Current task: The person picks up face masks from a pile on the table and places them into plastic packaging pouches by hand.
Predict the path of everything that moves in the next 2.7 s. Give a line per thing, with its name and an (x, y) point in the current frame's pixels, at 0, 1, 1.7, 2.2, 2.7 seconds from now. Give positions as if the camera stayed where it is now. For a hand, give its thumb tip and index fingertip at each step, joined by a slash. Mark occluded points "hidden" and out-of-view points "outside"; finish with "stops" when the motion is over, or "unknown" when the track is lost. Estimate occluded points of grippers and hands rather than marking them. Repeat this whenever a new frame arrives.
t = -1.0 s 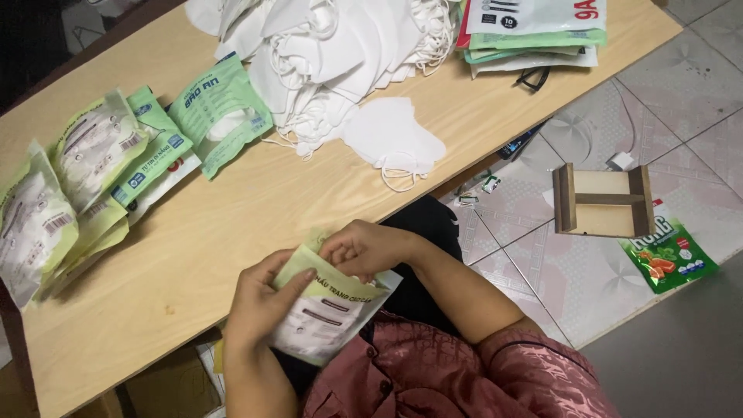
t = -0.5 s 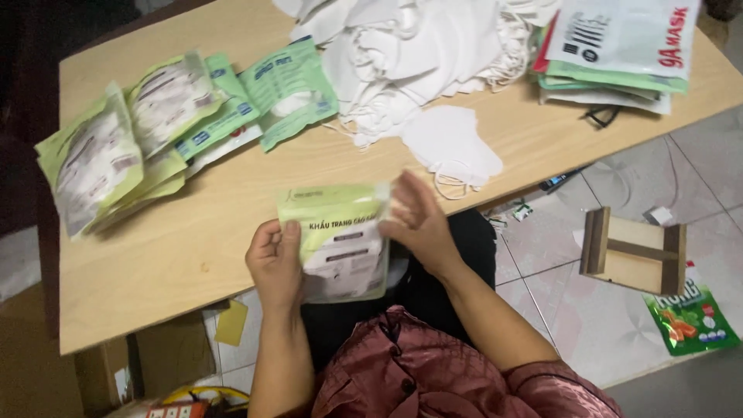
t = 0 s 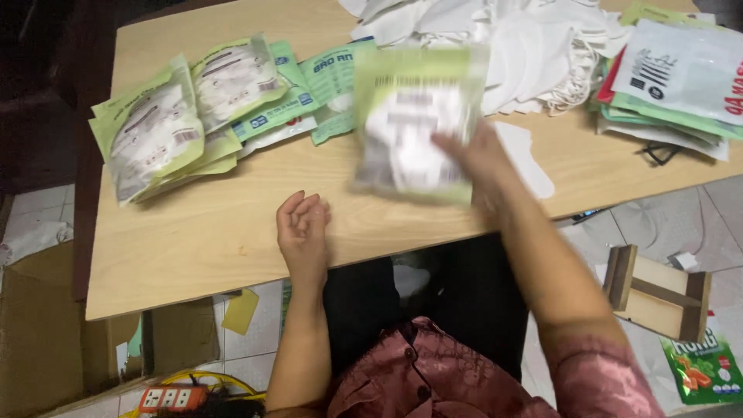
light green pouch of face masks: (418, 122) (341, 79) stops
small stack of white face masks: (522, 160) (522, 160) (522, 160) (498, 151) (533, 145)
left hand: (321, 210)/(304, 197) (327, 215)/(314, 198) stops
right hand: (423, 141)/(454, 123) (414, 63)/(424, 25) (457, 84)/(460, 52) (491, 165)/(523, 125) (534, 151)/(563, 113)

